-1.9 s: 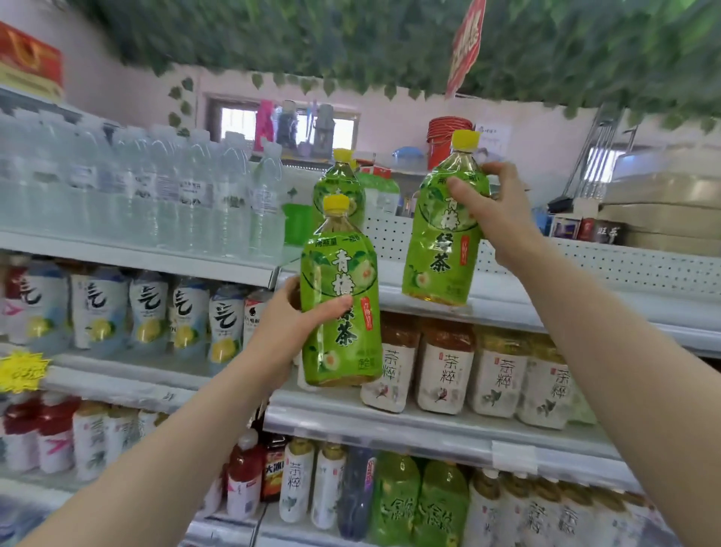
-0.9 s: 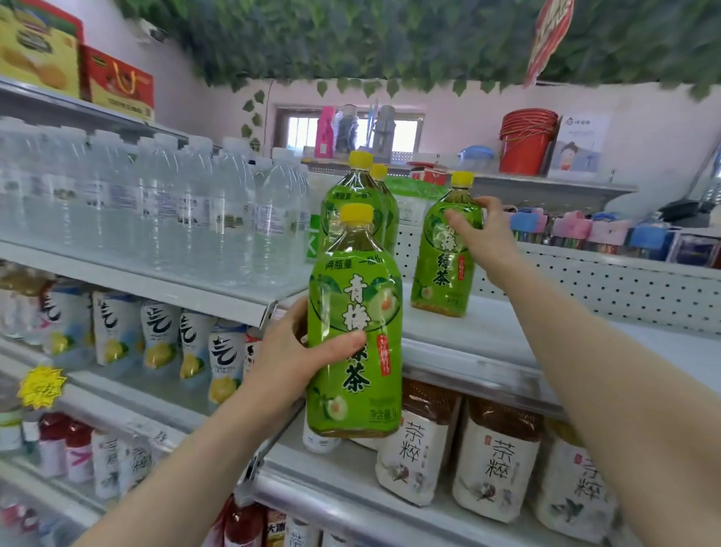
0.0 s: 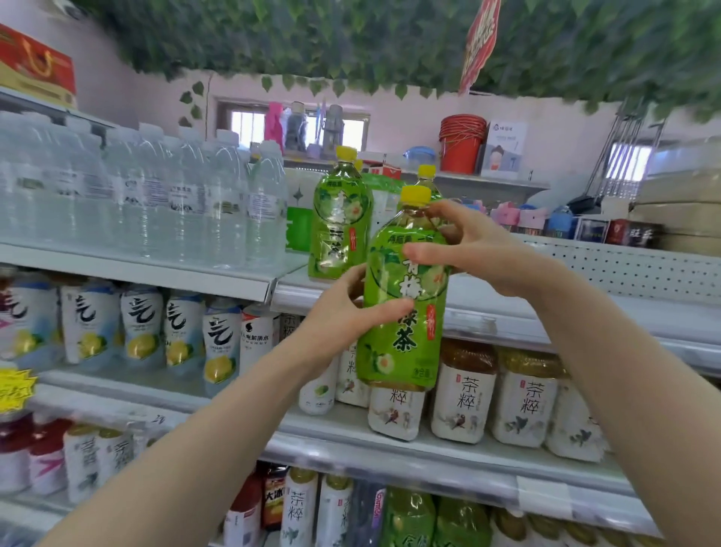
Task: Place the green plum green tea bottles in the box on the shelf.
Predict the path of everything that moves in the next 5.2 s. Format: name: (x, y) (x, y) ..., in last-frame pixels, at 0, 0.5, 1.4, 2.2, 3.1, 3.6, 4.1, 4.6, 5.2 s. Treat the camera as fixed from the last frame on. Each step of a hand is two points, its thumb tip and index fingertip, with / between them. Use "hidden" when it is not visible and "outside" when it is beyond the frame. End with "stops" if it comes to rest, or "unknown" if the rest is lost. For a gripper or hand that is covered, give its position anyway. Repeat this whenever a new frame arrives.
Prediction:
green plum tea bottle: (404, 295) (426, 213) (415, 234) (415, 226) stops
left hand: (416, 306)/(388, 266) (370, 250)/(310, 207) (365, 260)/(314, 209) (205, 393)/(191, 322) outside outside outside outside outside
right hand: (405, 255)/(405, 219) (423, 174)/(441, 147) (417, 198)/(428, 181) (328, 401)/(342, 344) outside outside outside outside outside

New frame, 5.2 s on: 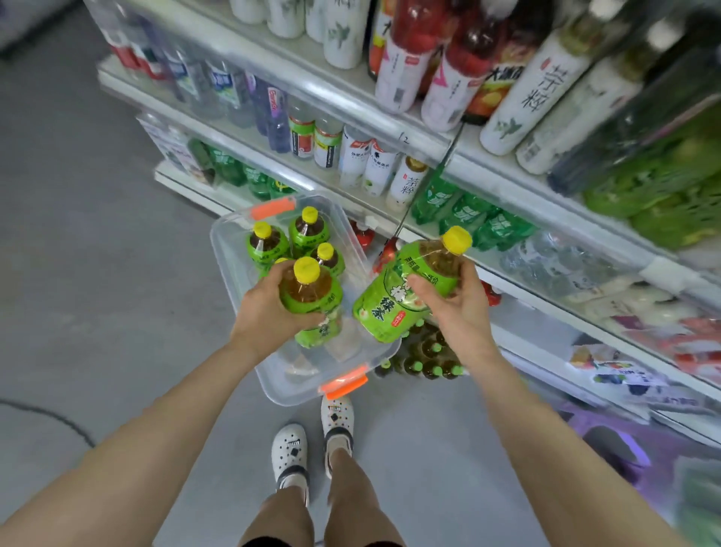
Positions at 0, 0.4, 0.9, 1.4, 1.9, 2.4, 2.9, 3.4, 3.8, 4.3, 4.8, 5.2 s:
green plum tea bottle: (410, 286) (555, 312) hidden hidden hidden hidden hidden hidden hidden hidden hidden hidden
green plum tea bottle: (312, 302) (377, 302) hidden hidden hidden hidden hidden hidden hidden hidden hidden hidden
left hand: (327, 318)/(299, 265) (393, 300)/(371, 197) unknown
right hand: (407, 278)/(431, 255) (576, 286)/(618, 245) unknown

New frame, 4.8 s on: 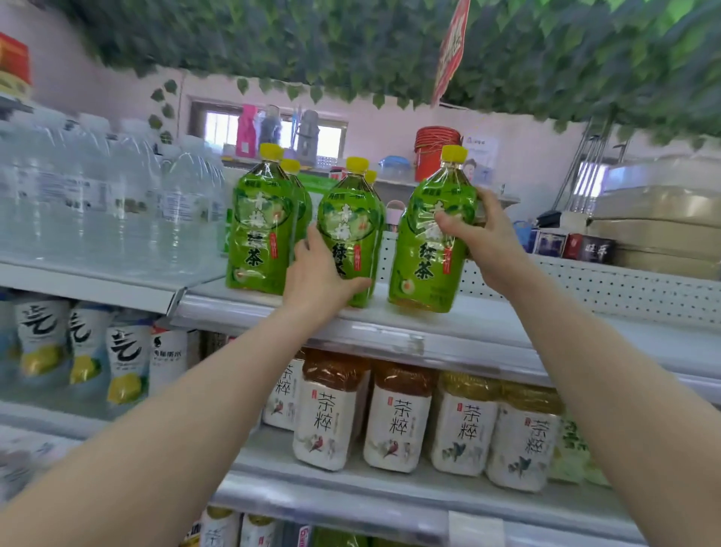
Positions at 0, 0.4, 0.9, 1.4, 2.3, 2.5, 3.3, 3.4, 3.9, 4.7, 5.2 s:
green plum tea bottle: (350, 235) (348, 235) (351, 235) (351, 235) (250, 299) (250, 299) hidden hidden hidden hidden hidden
green plum tea bottle: (435, 237) (419, 249) (422, 249) (427, 249) (363, 262) (363, 262) hidden hidden hidden hidden hidden
left hand: (374, 279)/(310, 218) (371, 285)/(309, 224) (372, 285)/(310, 226) (372, 287)/(309, 230) (152, 427)/(152, 331) outside/(4, 470) outside outside outside outside outside
right hand: (433, 219)/(453, 190) (418, 230)/(433, 206) (422, 235)/(424, 226) (427, 239)/(439, 211) (310, 408)/(335, 327) outside/(244, 483) outside outside outside outside outside

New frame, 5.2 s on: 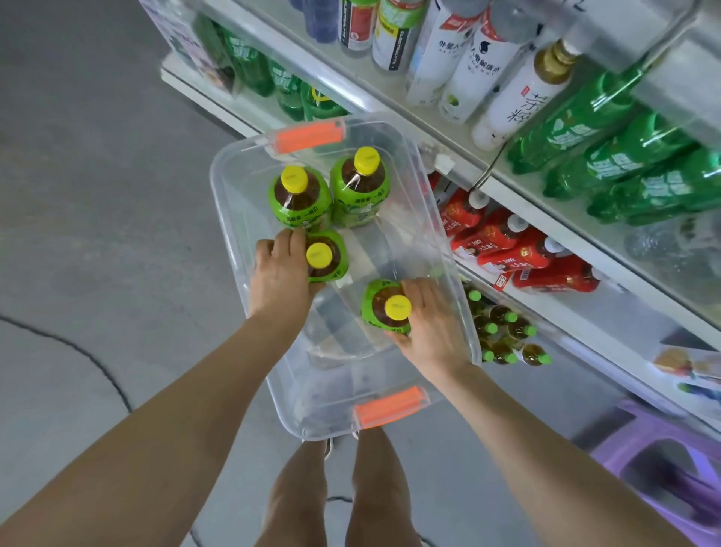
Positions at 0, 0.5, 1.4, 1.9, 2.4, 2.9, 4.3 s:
green plum tea bottle: (322, 256) (333, 289) (337, 286) (338, 282) (321, 270) (279, 212) hidden
green plum tea bottle: (389, 306) (402, 322) (407, 334) (407, 334) (407, 334) (407, 334) hidden
green plum tea bottle: (360, 184) (360, 184) (350, 200) (352, 213) (386, 210) hidden hidden
left hand: (322, 289)/(296, 242) (336, 316)/(305, 284) (330, 315)/(324, 266) (331, 309)/(316, 268) (331, 304)/(292, 241) (304, 316)/(160, 5) unknown
right hand: (390, 333)/(407, 290) (396, 355)/(420, 309) (354, 224)/(354, 151) (348, 245)/(356, 179) (366, 242)/(396, 189) unknown

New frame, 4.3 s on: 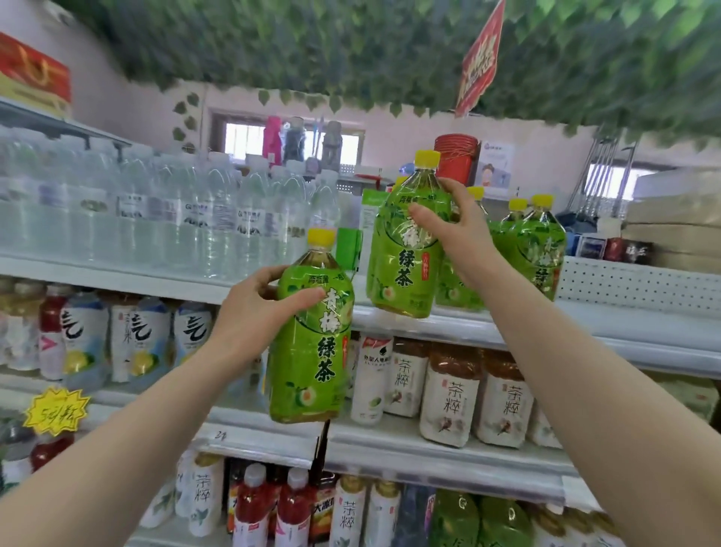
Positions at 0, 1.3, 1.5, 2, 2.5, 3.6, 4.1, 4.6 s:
green plum tea bottle: (464, 265) (464, 265) (464, 265) (464, 265) (469, 250) (445, 249) stops
green plum tea bottle: (311, 334) (323, 319) (323, 318) (324, 333) (376, 334) (458, 272) (481, 245) (476, 251)
left hand: (323, 289)/(301, 267) (332, 282)/(315, 260) (336, 283)/(315, 258) (337, 296)/(317, 271) (385, 299)/(368, 272) (485, 244)/(433, 224) (409, 298)/(399, 253) (409, 296)/(389, 253)
right hand: (409, 205)/(435, 176) (387, 277)/(402, 220) (394, 280)/(407, 222) (409, 270)/(414, 226) (463, 296)/(464, 253) (426, 307)/(489, 247) (454, 265)/(522, 209) (442, 268)/(503, 221)

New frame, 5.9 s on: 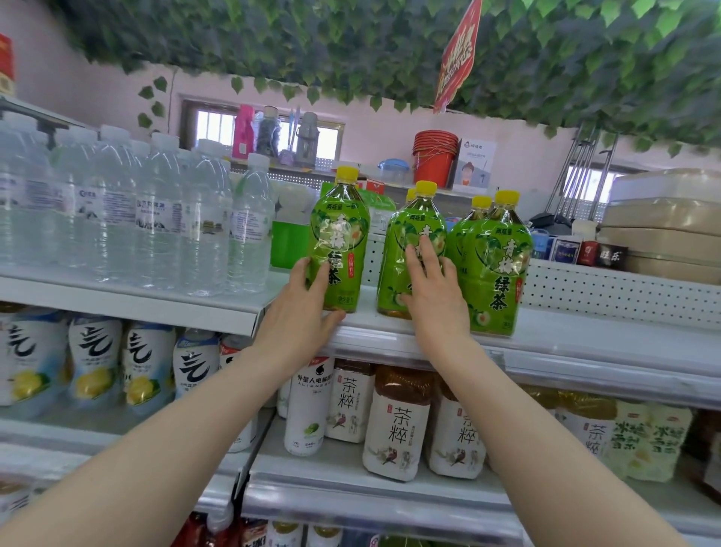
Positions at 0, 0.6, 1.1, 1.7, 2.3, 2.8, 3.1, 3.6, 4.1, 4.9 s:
left hand: (345, 308)/(325, 257) (297, 340)/(293, 272) outside/(48, 518) outside outside outside outside outside outside outside/(606, 402)
right hand: (404, 293)/(412, 240) (424, 335)/(412, 274) outside/(258, 528) outside outside outside outside outside outside outside

